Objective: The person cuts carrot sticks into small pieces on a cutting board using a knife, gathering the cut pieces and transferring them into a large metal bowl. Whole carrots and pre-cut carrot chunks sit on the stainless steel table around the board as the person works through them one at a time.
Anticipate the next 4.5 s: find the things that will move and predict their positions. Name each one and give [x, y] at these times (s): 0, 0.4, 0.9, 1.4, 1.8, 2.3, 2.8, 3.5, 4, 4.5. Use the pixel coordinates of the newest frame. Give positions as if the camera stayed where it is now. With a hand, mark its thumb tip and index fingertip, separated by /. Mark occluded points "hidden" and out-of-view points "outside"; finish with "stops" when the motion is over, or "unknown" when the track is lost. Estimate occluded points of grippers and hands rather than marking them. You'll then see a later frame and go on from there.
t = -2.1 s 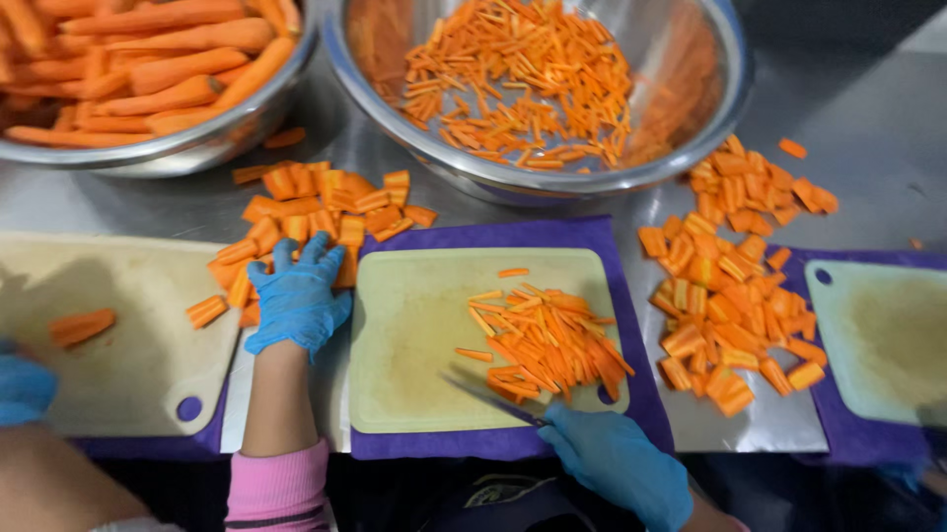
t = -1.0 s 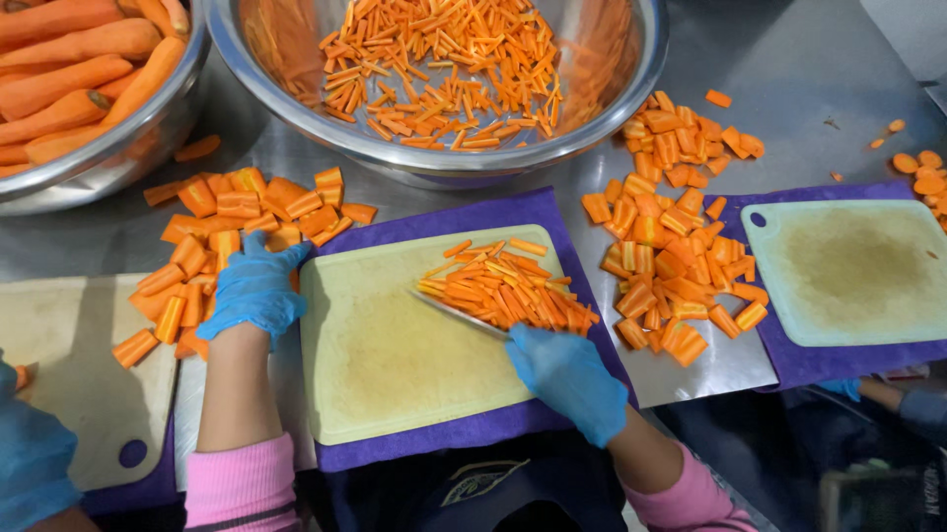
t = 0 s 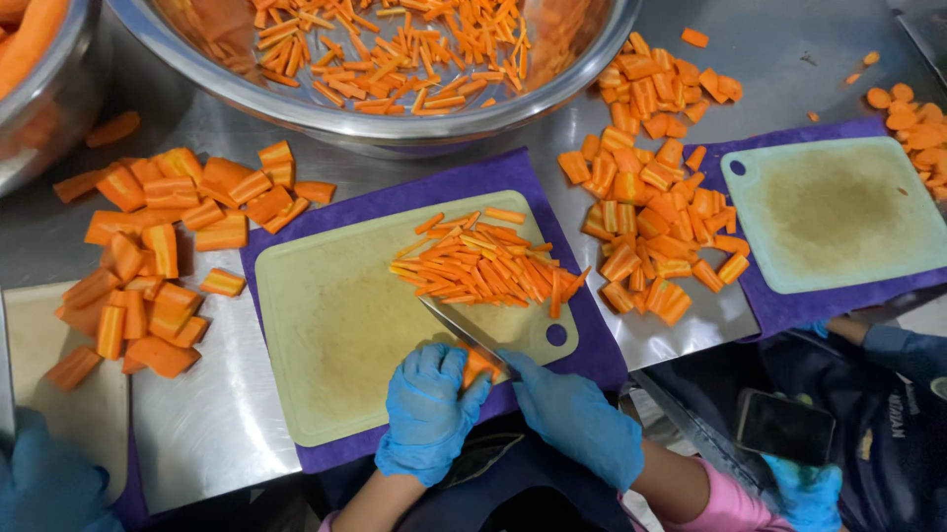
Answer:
kitchen knife: [466, 334] [472, 336] [471, 325] [468, 327] [461, 329] [460, 320] [464, 328] [459, 333] [465, 319] [443, 322]
carrot chunk: [479, 366] [481, 365] [486, 361] [483, 360] [481, 365] [483, 363] [480, 354] [474, 352] [470, 350] [495, 333]
right hand: [520, 391]/[510, 351] [548, 408]/[508, 357] [542, 390]/[507, 337] [537, 389]/[499, 339] [531, 387]/[488, 345] [509, 377]/[482, 320] [537, 397]/[500, 350] [529, 397]/[488, 351] [514, 376]/[493, 321] [505, 385]/[469, 332]

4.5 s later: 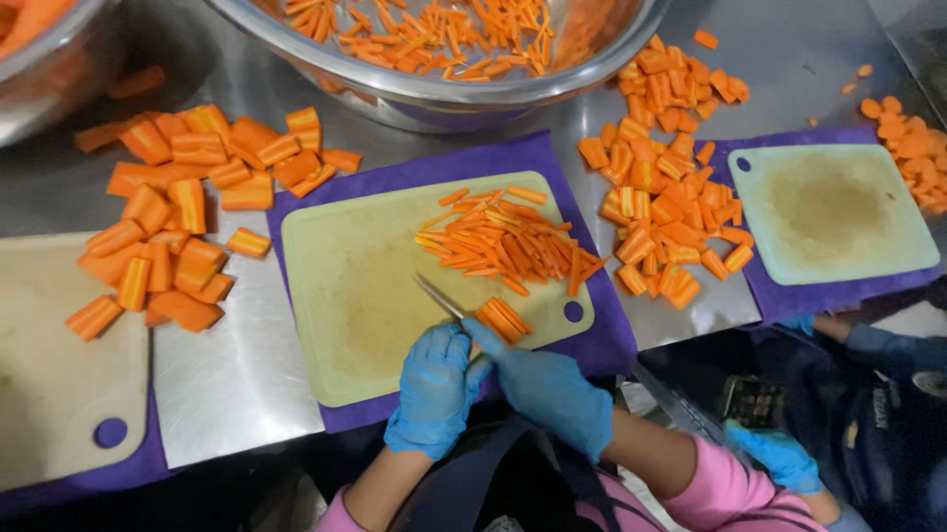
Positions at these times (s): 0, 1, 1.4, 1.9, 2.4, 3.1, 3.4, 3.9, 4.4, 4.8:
kitchen knife: [450, 306] [489, 293] [482, 308] [468, 312] [461, 309] [464, 313] [471, 319] [470, 288] [480, 304] [490, 294]
small striped carrot chunk: [249, 242] [466, 314] [481, 335] [479, 348] [485, 349] [493, 351] [493, 347] [485, 329] hidden hidden
carrot chunk: [200, 265] [200, 265] [200, 265] [200, 265] [200, 265] [200, 265] [200, 265] [200, 265] [377, 304] [496, 330]
left hand: [486, 364]/[472, 333] [471, 321]/[463, 295] [483, 353]/[474, 328] [492, 350]/[484, 342] [485, 353]/[478, 346] [484, 356]/[480, 347] [483, 357]/[478, 351] [475, 326]/[479, 310] [209, 235]/[205, 220] [490, 333]/[482, 326]
right hand: [507, 372]/[475, 317] [525, 339]/[532, 332] [527, 365]/[519, 313] [530, 378]/[498, 331] [527, 379]/[490, 331] [523, 372]/[496, 327] [534, 386]/[507, 336] [521, 351]/[504, 308] [520, 351]/[528, 339] [528, 343]/[527, 314]

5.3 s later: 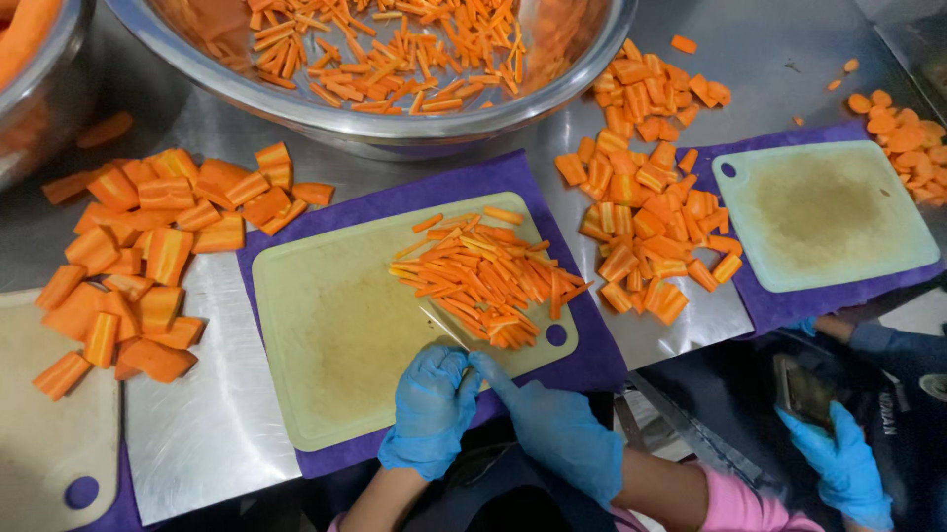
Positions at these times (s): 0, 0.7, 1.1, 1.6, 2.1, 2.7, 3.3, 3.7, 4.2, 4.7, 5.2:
kitchen knife: [451, 332] [457, 332] [452, 340] [504, 312] [485, 337] [500, 322] [478, 320] [482, 323] [480, 339] [481, 340] [477, 326]
left hand: [476, 372]/[468, 362] [478, 375]/[470, 366] [478, 379]/[473, 366] [426, 347]/[435, 319] outside/[309, 487] [192, 323]/[185, 311] [149, 328]/[145, 325] [472, 380]/[477, 365] [488, 374]/[482, 367] [490, 379]/[481, 376] [487, 369]/[481, 359]
right hand: [524, 407]/[487, 353] [519, 401]/[490, 344] [525, 412]/[489, 361] [525, 368]/[517, 315] [522, 387]/[501, 324] [522, 374]/[514, 324] [521, 371]/[494, 310] [524, 380]/[509, 319] [546, 419]/[514, 359] [547, 419]/[519, 358] [529, 393]/[506, 332]

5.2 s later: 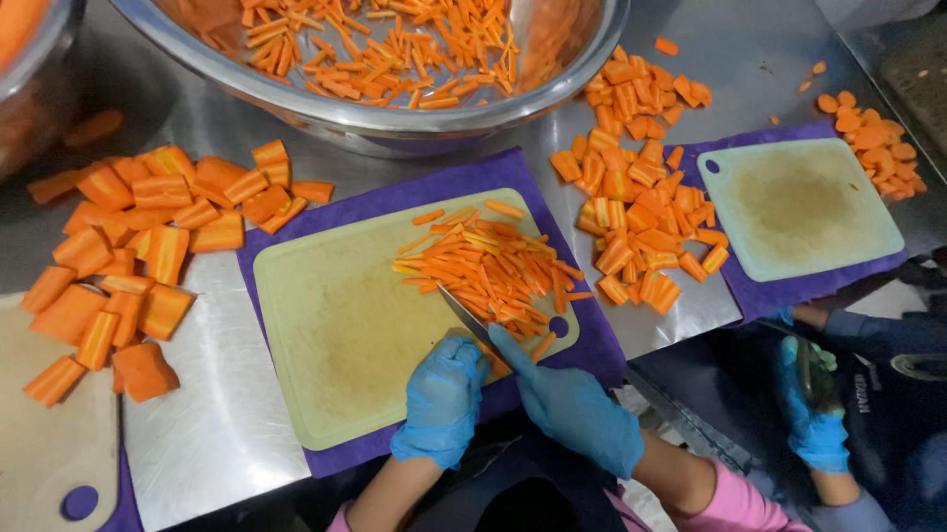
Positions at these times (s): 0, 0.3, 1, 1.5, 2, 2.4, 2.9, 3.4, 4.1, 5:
kitchen knife: [473, 324] [470, 328] [451, 322] [456, 333] [470, 316] [476, 303] [479, 302] [456, 332] [472, 318] [458, 331]
carrot chunk: hidden hidden hidden hidden hidden hidden hidden hidden [469, 366] [489, 374]
left hand: [485, 365]/[478, 356] [484, 358]/[479, 349] [477, 362]/[471, 359] [477, 363]/[474, 355] [487, 347]/[479, 329] [208, 267]/[86, 242] [226, 286]/[168, 246] [339, 332]/[346, 296] [470, 397]/[476, 358] [484, 381]/[472, 367]
right hand: [526, 388]/[502, 328] [536, 393]/[500, 341] [516, 380]/[483, 334] [537, 398]/[495, 349] [520, 370]/[498, 321] [509, 348]/[508, 332] [510, 350]/[505, 338] [508, 373]/[502, 352] [514, 366]/[509, 340] [524, 395]/[495, 348]

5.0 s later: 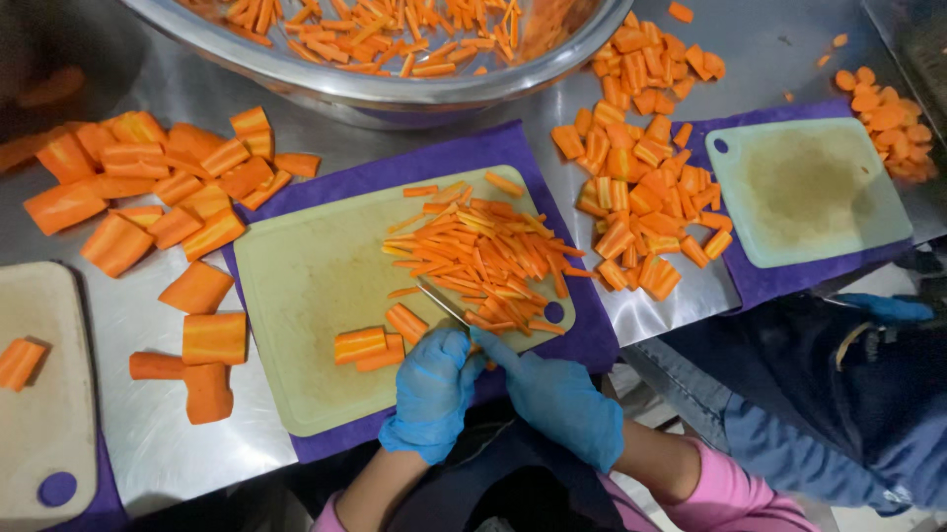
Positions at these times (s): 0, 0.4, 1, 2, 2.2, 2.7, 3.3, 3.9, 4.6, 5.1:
kitchen knife: [451, 310] [452, 320] [448, 304] [448, 314] [460, 302] [456, 301] [450, 332] [456, 324] [446, 303] [435, 304]
narrow carrot chunk: [405, 322] [405, 322] [405, 322] hidden hidden [490, 353] [487, 360] [486, 359] [473, 346] [472, 350]
left hand: [478, 362]/[466, 348] [469, 362]/[467, 351] [467, 348]/[449, 343] [412, 339]/[386, 289] [424, 328]/[406, 287] [458, 366]/[474, 336] [474, 355]/[462, 351] [474, 354]/[461, 352] [460, 344]/[449, 345] [465, 347]/[455, 344]
right hand: [518, 375]/[489, 328] [519, 390]/[486, 344] [498, 364]/[482, 312] [504, 370]/[483, 315] [508, 357]/[489, 306] [506, 358]/[490, 301] [539, 383]/[491, 346] [529, 390]/[493, 343] [498, 359]/[474, 309] [502, 366]/[466, 317]

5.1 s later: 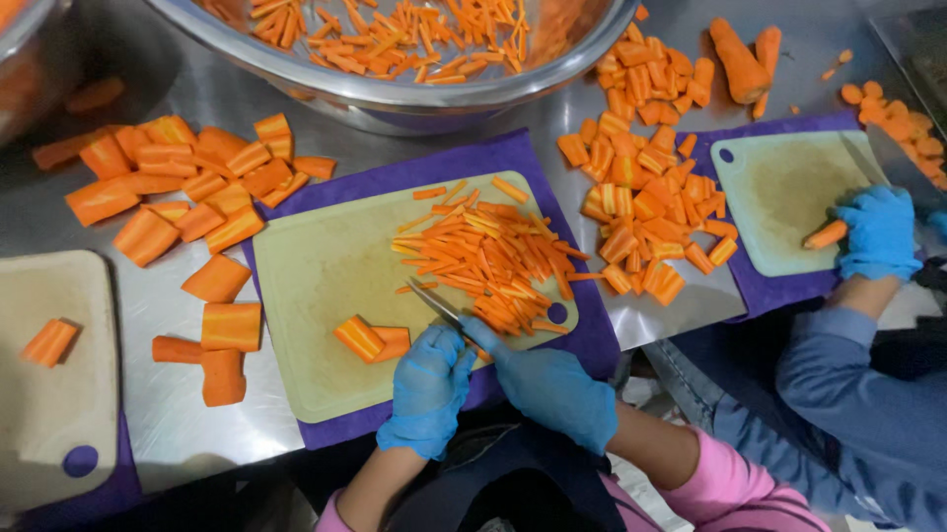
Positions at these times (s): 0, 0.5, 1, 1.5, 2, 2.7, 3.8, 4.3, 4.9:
kitchen knife: [444, 309] [453, 316] [468, 318] [447, 318] [460, 311] [443, 319] [432, 318] [447, 333] [463, 312]
striped carrot chunk: [358, 337] [343, 329] [484, 351] [474, 351] [470, 345] [473, 354] hidden hidden hidden
flat carrot chunk: [392, 343] [392, 343] [392, 343] [392, 343] [392, 343] [392, 343] [392, 343] [394, 333] [479, 343]
left hand: [472, 351]/[463, 348] [344, 348]/[361, 310] [477, 366]/[468, 335] [464, 354]/[458, 344] [460, 348]/[456, 341] [461, 348]/[454, 340] [459, 353]/[453, 348] [396, 351]/[387, 317] [471, 356]/[462, 343]
right hand: [509, 372]/[475, 322] [513, 371]/[487, 324] [526, 393]/[511, 335] [528, 389]/[487, 341] [512, 374]/[491, 322] [518, 393]/[487, 344] [516, 381]/[475, 337] [510, 387]/[488, 336] [519, 383]/[502, 325]

